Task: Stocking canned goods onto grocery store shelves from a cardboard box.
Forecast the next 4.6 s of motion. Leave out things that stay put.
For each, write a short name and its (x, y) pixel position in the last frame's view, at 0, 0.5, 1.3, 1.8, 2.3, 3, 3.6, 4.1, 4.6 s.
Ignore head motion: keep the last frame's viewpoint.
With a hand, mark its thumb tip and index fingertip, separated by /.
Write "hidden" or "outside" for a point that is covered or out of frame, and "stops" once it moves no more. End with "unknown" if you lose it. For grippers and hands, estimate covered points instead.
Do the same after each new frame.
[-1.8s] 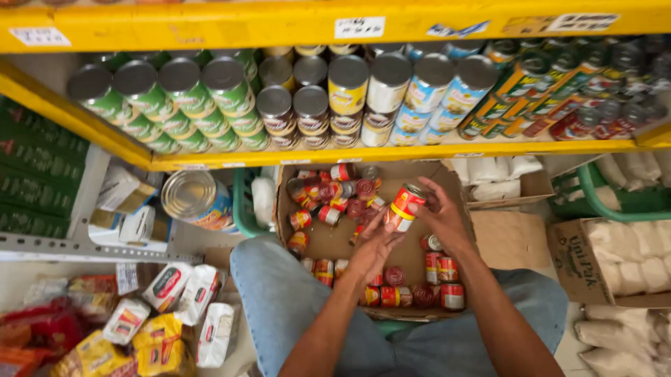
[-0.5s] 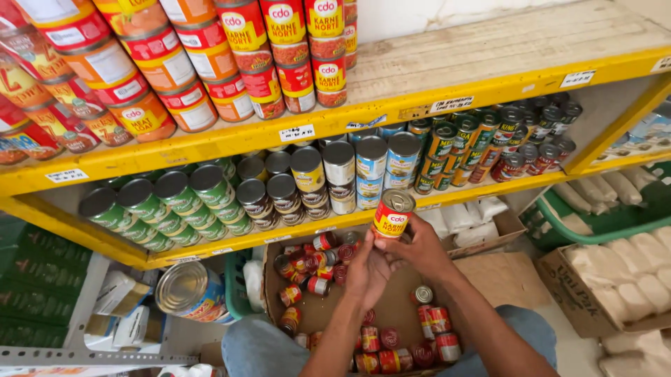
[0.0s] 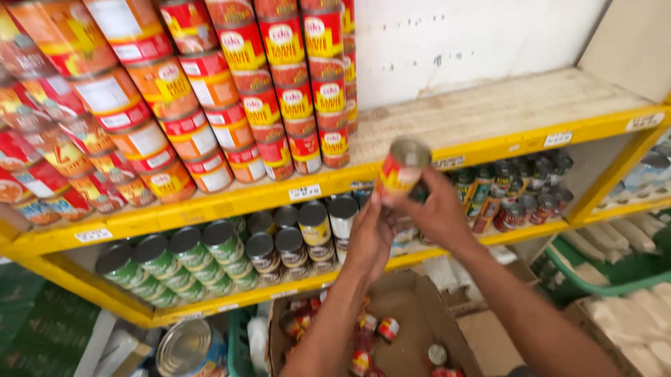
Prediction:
red and yellow Karne Norte can: (402, 171) outside outside outside hidden hidden hidden hidden hidden
left hand: (375, 195)/(397, 185) (368, 17)/outside (350, 25)/(347, 16) (384, 91)/(363, 69) (345, 259)/(336, 237) (358, 375)/(358, 375) (363, 375)/(343, 359) (368, 374)/(363, 369) (371, 374)/(375, 369)
right hand: (388, 201)/(399, 174) outside outside (362, 57)/(362, 46) (372, 223)/(359, 205) (359, 281)/(353, 270) (335, 317)/(331, 304) (295, 346)/(289, 328) (298, 337)/(293, 321)

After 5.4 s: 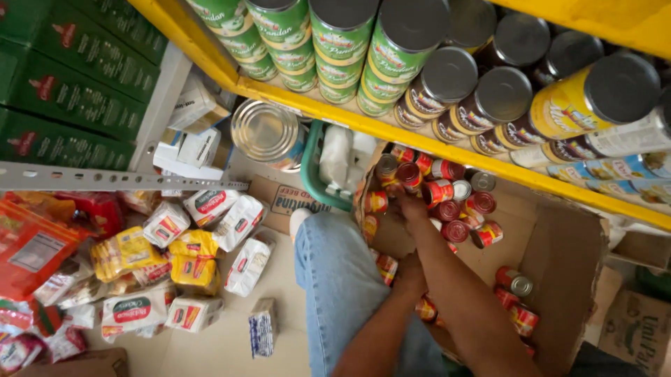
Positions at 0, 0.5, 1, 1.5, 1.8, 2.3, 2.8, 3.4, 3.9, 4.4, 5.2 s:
red and yellow Karne Norte can: hidden (420, 219) (523, 261) outside hidden hidden outside outside stops
left hand: (438, 269)/(425, 253) (441, 285)/(442, 274) (484, 274)/(489, 262) (617, 317)/(616, 267) outside outside outside outside (603, 234)/(621, 214) (420, 248)/(421, 236) (407, 232)/(411, 224)
right hand: (393, 190)/(393, 194) (430, 225)/(422, 222) (486, 264)/(484, 253) (638, 327)/outside outside outside outside outside outside unknown

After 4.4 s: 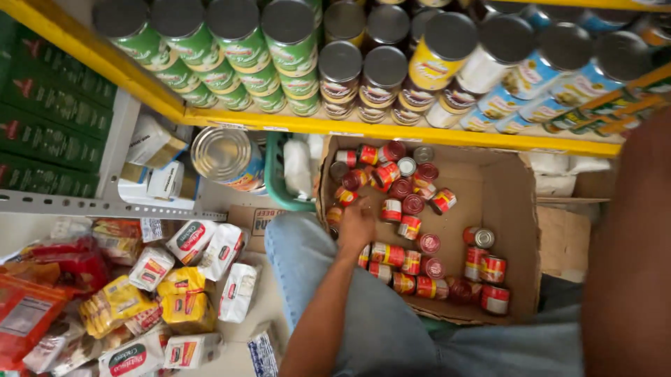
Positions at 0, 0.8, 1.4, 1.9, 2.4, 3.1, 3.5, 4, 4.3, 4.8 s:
red and yellow Karne Norte can: hidden hidden hidden (400, 198) (424, 220) (527, 211) outside hidden outside outside
left hand: (370, 207)/(370, 197) (359, 198)/(363, 192) (361, 200)/(364, 193) (387, 204)/(391, 218) (418, 228)/(421, 217) (477, 221)/(487, 223) (583, 156)/(596, 141) outside outside outside

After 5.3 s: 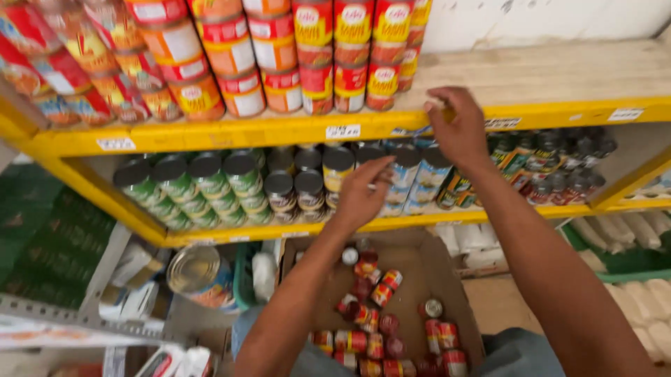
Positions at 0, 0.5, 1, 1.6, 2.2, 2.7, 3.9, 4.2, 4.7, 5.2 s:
red and yellow Karne Norte can: hidden hidden hidden hidden hidden (321, 269) (464, 87) outside outside outside
left hand: (382, 180)/(391, 157) (314, 274)/(313, 263) (326, 296)/(329, 295) (318, 285)/(313, 282) (318, 283)/(309, 283) (311, 284)/(316, 283) (424, 131)/(432, 115) (463, 23)/outside (456, 42)/(428, 3) (437, 97)/(428, 52)
right hand: (428, 104)/(432, 92) (432, 110)/(433, 110) (355, 239)/(353, 232) (301, 259)/(301, 247) (320, 273)/(321, 268) (328, 271)/(334, 267) (440, 116)/(461, 93) outside outside (430, 47)/(436, 39)

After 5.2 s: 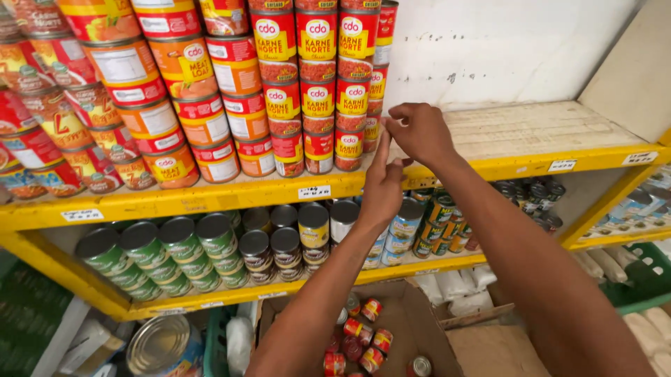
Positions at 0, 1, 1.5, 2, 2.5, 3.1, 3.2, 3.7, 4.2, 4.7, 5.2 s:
red and yellow Karne Norte can: (341, 320) (341, 320) (341, 320) (359, 337) (380, 359) (386, 307) (392, 297) (433, 215) outside outside outside
left hand: (397, 161)/(384, 125) (314, 366)/(315, 363) (338, 373)/(342, 368) (340, 366)/(346, 360) (348, 370)/(348, 368) (366, 329)/(372, 323) (373, 316)/(378, 308) (399, 236)/(407, 221) (435, 49)/(414, 16) (417, 44)/(397, 22) (412, 87)/(400, 68)
right hand: (386, 120)/(391, 113) (369, 297)/(367, 292) (344, 331)/(337, 309) (339, 327)/(330, 317) (367, 369)/(372, 351) (376, 331)/(382, 304) (385, 321)/(389, 291) (421, 246)/(428, 211) outside outside (392, 54)/(410, 46)

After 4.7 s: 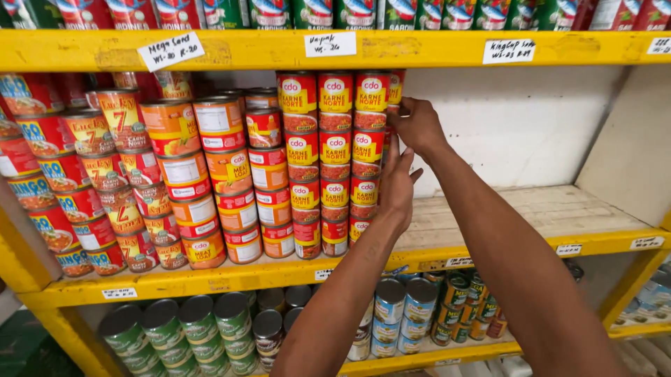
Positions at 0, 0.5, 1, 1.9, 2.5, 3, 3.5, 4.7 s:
red and yellow Karne Norte can: (395, 92) (389, 95) (389, 95) (390, 93) (387, 111) hidden hidden hidden
left hand: (410, 150)/(395, 133) (409, 179)/(400, 163) (410, 214)/(403, 198) (423, 234)/(420, 216) (405, 250)/(413, 239) outside outside outside
right hand: (387, 116)/(389, 110) (393, 154)/(407, 146) (405, 158)/(416, 149) (386, 116)/(387, 105) (408, 228)/(407, 213) outside/(445, 372) outside outside

